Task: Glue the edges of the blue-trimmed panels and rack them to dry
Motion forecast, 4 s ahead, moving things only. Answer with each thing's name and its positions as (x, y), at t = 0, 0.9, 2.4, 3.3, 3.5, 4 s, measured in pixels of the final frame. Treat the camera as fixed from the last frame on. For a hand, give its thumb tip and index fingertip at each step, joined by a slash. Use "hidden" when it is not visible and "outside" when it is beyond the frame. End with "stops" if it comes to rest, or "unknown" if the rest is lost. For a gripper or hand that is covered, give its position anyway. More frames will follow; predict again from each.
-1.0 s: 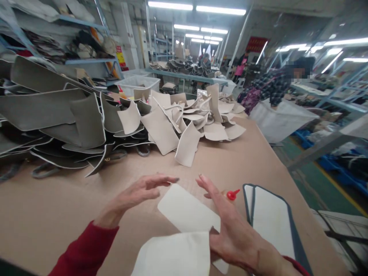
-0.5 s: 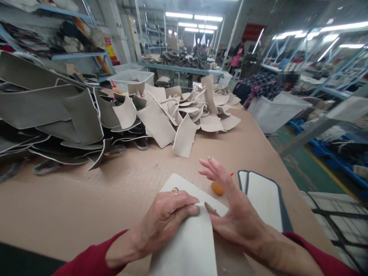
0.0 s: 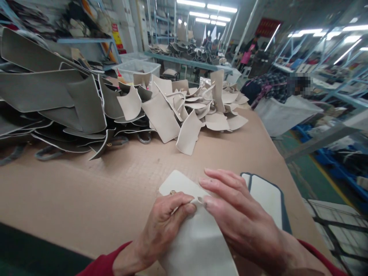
cream leather panel with metal clasp: (195, 242) (169, 194) (168, 204) stops
right hand: (225, 220)/(212, 210) (197, 195)/(201, 193) (200, 217)/(201, 217) (205, 200)/(202, 200) (226, 180)/(221, 175) (232, 211)/(226, 205)

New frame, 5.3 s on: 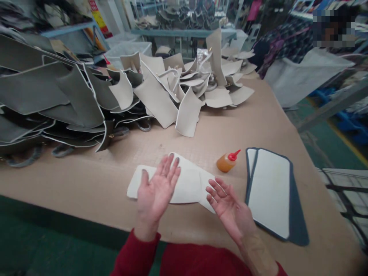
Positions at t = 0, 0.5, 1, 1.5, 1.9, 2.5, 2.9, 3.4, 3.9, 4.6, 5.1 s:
amber glue bottle with red nozzle: (226, 163) (226, 163) (232, 162) (323, 213) outside outside outside outside outside outside outside
blue-trimmed white panel: (270, 192) (270, 192) (270, 192) (270, 192) (270, 192) (270, 192) (259, 179) (266, 183) (308, 198) (239, 217) (210, 206)
left hand: (141, 166)/(163, 156) (235, 176)/(215, 149) (245, 168)/(225, 142) (320, 226)/(286, 171) outside/(351, 181) (280, 177)/(268, 168) (263, 164)/(253, 161) (273, 158)/(263, 159) (350, 156)/(314, 155) (288, 200)/(282, 194) (249, 178)/(245, 182)
right hand: (229, 183)/(218, 179) (274, 229)/(258, 215) (275, 227)/(258, 214) outside/(342, 216) outside outside outside/(361, 161) outside outside outside outside

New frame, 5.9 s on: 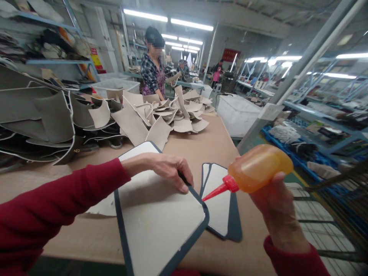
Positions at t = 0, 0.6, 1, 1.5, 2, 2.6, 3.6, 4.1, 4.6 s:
amber glue bottle with red nozzle: (259, 169) (266, 175) (269, 175) (270, 179) (275, 185) (274, 182) (259, 185) hidden hidden
blue-trimmed white panel: (158, 215) (155, 241) (152, 240) (144, 243) hidden hidden hidden hidden hidden
left hand: (187, 195)/(191, 199) (189, 206)/(193, 211) (186, 202)/(192, 207) (183, 198)/(186, 201) (179, 188)/(181, 191) (175, 180)/(173, 184) (172, 173)/(170, 178) (171, 172)/(170, 177) (168, 170)/(167, 176)
right hand: (281, 171)/(260, 151) (294, 178)/(266, 151) (294, 182)/(267, 154) (294, 189)/(265, 156) (294, 199)/(278, 166) (290, 192)/(278, 165) (270, 195)/(260, 167) unknown

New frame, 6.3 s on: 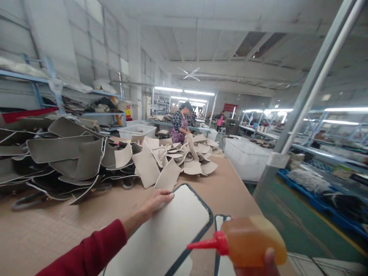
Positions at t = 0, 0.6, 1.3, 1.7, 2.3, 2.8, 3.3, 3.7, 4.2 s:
amber glue bottle with red nozzle: hidden (247, 192) (241, 200) (249, 211) (273, 209) (282, 203) (266, 195) (263, 197) (262, 204)
blue-trimmed white panel: (161, 238) (154, 235) (154, 234) (151, 235) (173, 238) (185, 249) (187, 245) (185, 243) (183, 244)
left hand: (177, 195)/(176, 199) (180, 199)/(178, 206) (180, 202)/(180, 209) (178, 201)/(178, 207) (173, 192)/(174, 194) (179, 207)/(183, 210) (182, 204)/(185, 207) (182, 200)/(185, 202) (182, 197)/(186, 198)

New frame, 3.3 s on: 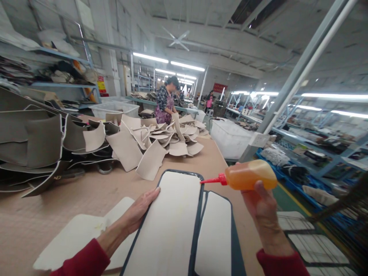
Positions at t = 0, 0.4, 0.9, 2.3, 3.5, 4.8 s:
amber glue bottle with red nozzle: (250, 176) (247, 179) (245, 186) (245, 203) (246, 219) (250, 228)
blue-trimmed white panel: (168, 228) (165, 225) (163, 227) (155, 234) (158, 230) (157, 213)
left hand: (162, 189)/(167, 191) (163, 185)/(167, 185) (164, 181)/(168, 182) (162, 174)/(165, 175) (159, 170)/(163, 171) (152, 167)/(158, 166)
right hand: (258, 178)/(253, 165) (254, 181)/(249, 167) (254, 188)/(248, 172) (257, 210)/(246, 187) (260, 228)/(241, 192) (265, 238)/(244, 201)

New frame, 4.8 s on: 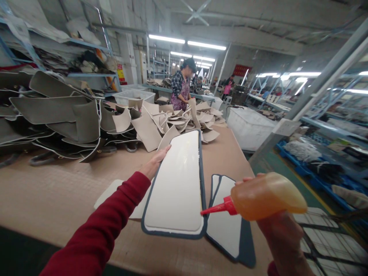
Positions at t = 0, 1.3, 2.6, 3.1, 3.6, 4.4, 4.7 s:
amber glue bottle with red nozzle: (266, 197) (259, 207) (258, 151) (253, 158) (252, 169) (252, 181) (251, 184)
blue-trimmed white panel: (177, 184) (183, 170) (174, 185) (173, 186) (173, 186) (173, 186) (172, 180)
left hand: (172, 146)/(177, 147) (163, 149)/(169, 148) (176, 145)/(177, 148) (179, 145)/(179, 149) unknown
right hand: (280, 203)/(263, 176) (263, 211)/(273, 197) (266, 150)/(262, 141) (261, 158)/(258, 149) (262, 170)/(256, 155) (260, 183)/(252, 163) (258, 187)/(251, 167)

